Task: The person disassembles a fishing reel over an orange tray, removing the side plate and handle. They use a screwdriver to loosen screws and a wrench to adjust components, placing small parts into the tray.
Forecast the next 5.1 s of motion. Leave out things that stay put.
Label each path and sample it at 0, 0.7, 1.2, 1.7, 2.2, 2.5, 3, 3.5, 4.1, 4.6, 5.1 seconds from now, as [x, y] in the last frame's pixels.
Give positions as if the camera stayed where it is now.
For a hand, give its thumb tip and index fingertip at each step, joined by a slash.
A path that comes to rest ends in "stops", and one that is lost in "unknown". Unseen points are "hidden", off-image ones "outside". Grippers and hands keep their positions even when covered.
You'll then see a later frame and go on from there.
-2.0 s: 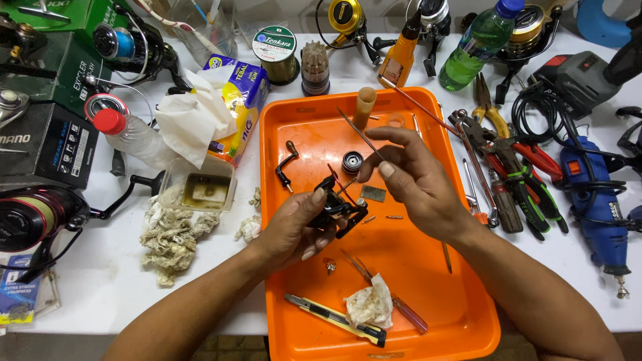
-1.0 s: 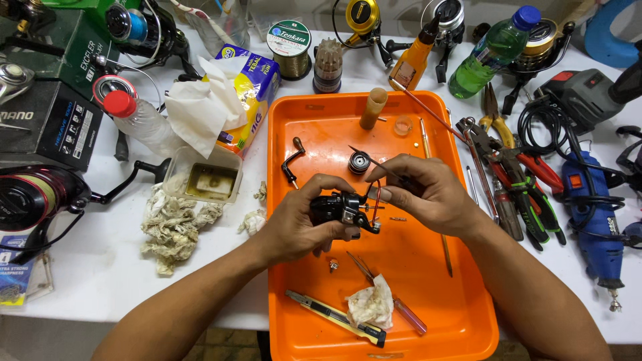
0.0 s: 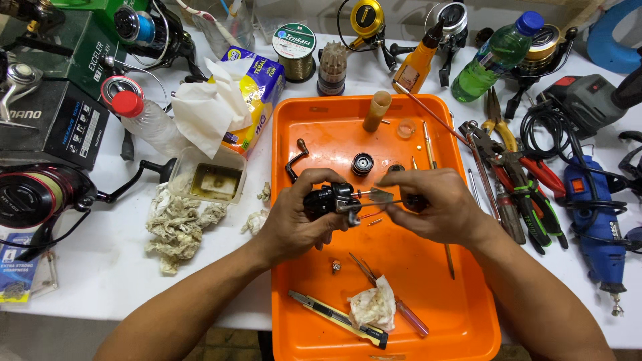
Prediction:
black fishing reel with red bail wire: [329, 202] [325, 196] [336, 207] [326, 199] [331, 203] [324, 199] [312, 186] [305, 178] [305, 177] [305, 176] [336, 213]
left hand: [350, 223]/[343, 187] [344, 212]/[337, 181] [355, 231]/[349, 193] [347, 216]/[339, 183] [352, 224]/[343, 189] [345, 216]/[338, 184] [330, 203]/[308, 171] [314, 192]/[292, 168] [315, 190]/[298, 169] [315, 189]/[299, 167] [350, 235]/[353, 196]
right hand: [387, 206]/[381, 185] [385, 227]/[392, 213] [394, 208]/[373, 174] [381, 211]/[398, 194] [390, 204]/[380, 180] [384, 206]/[386, 181] [412, 217]/[404, 202] [408, 219]/[404, 206] [413, 217]/[397, 203] [403, 213]/[394, 204] [399, 210]/[378, 193]

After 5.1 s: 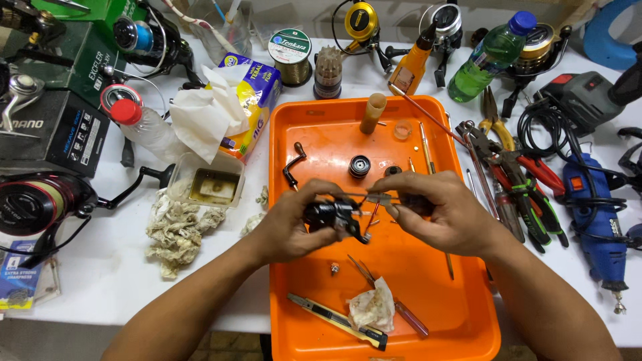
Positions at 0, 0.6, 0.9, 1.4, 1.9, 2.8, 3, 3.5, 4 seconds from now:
black fishing reel with red bail wire: [331, 216] [319, 198] [321, 202] [320, 202] [322, 203] [327, 206] [326, 207] [328, 208] [322, 199]
thin screwdriver with clear handle: [387, 199] [379, 210] [385, 198] [382, 210] [389, 216] [387, 203] [378, 211] [385, 204] [386, 220]
left hand: [345, 237]/[348, 199] [334, 216]/[333, 184] [337, 222]/[335, 190] [337, 220]/[336, 190] [338, 222]/[338, 190] [344, 226]/[342, 194] [344, 230]/[343, 197] [347, 229]/[344, 195] [339, 219]/[334, 187]
right hand: [393, 212]/[372, 195] [377, 216]/[375, 182] [389, 197]/[384, 175] [373, 223]/[373, 201] [373, 214]/[374, 197] [385, 201]/[383, 169] [381, 213]/[368, 182] [390, 198]/[385, 170] [368, 218]/[366, 206]

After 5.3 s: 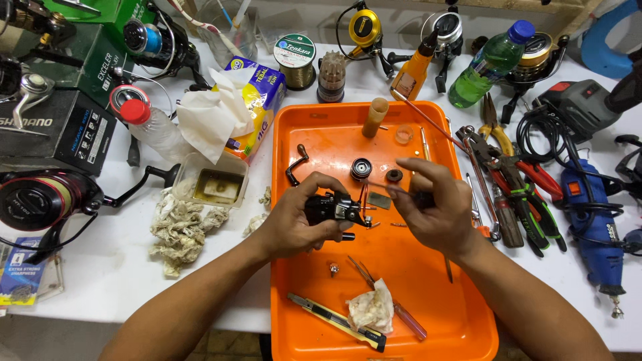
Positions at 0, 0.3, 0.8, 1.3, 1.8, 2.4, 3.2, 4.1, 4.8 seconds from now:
black fishing reel with red bail wire: [332, 209] [324, 201] [328, 198] [326, 187] [332, 201] [299, 169] [342, 223] [297, 161] [303, 168]
thin screwdriver with clear handle: [396, 191] [386, 213] [410, 166] [383, 207] [379, 189] [417, 205] [387, 249] stops
left hand: [348, 229]/[348, 200] [337, 218]/[339, 186] [330, 208]/[341, 186] [325, 211]/[329, 176] [327, 223]/[344, 191] [299, 179]/[321, 163] [358, 246]/[361, 216] [311, 180]/[307, 169] [322, 189]/[323, 152]
right hand: [395, 192]/[403, 164] [382, 217]/[375, 192] [405, 176]/[402, 165] [372, 243]/[373, 204] [378, 204]/[375, 198] [412, 210]/[409, 214] [372, 241]/[358, 225] [386, 175]/[375, 168] [341, 155]/[345, 148]

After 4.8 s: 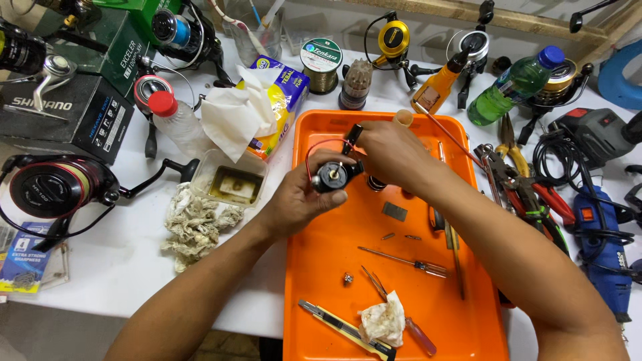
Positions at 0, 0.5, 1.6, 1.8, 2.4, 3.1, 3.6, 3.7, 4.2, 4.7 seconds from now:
black fishing reel with red bail wire: [333, 174] [343, 187] [352, 208] [342, 190] [342, 194] [350, 209] [352, 223] [354, 229] [349, 227] [343, 217]
silver offset ring wrench: [494, 180] [494, 180] [494, 180] [494, 180] [508, 193] [417, 256] [405, 254] [407, 258] [401, 259] [390, 256]
left hand: [352, 198]/[354, 160] [358, 207]/[355, 177] [366, 239]/[368, 200] [346, 219]/[343, 182] [353, 214]/[354, 182] [359, 229]/[383, 198] [372, 231]/[380, 213] [374, 236]/[383, 219] [370, 234]/[379, 227] [345, 227]/[369, 208]
right hand: [362, 163]/[366, 156] [452, 185]/[446, 179] [481, 189]/[473, 194] [580, 172]/[577, 168] [506, 205]/[511, 210] [439, 268]/[431, 273] [420, 258]/[411, 276] [423, 260]/[418, 279] [413, 258]/[405, 278] [396, 263]/[403, 284]

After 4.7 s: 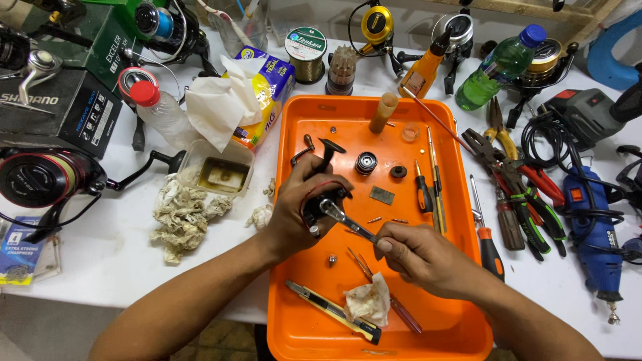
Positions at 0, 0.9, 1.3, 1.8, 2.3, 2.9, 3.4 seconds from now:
black fishing reel with red bail wire: [324, 202] [319, 163] [329, 185] [334, 179] [349, 209] [344, 213] [342, 212]
silver offset ring wrench: [369, 237] [493, 160] [480, 176] [481, 181] [493, 181] stops
left hand: [327, 211]/[350, 191] [341, 175]/[332, 154] [352, 206]/[342, 172] [343, 189]/[365, 197] [360, 233]/[358, 221] [365, 225]/[347, 228] [363, 227]/[345, 225]
right hand: [379, 246]/[387, 267] [491, 164]/[491, 171] [480, 177]/[494, 182] [482, 160]/[507, 167] [393, 212]/[387, 181] [371, 221]/[360, 211] [365, 219]/[360, 216]

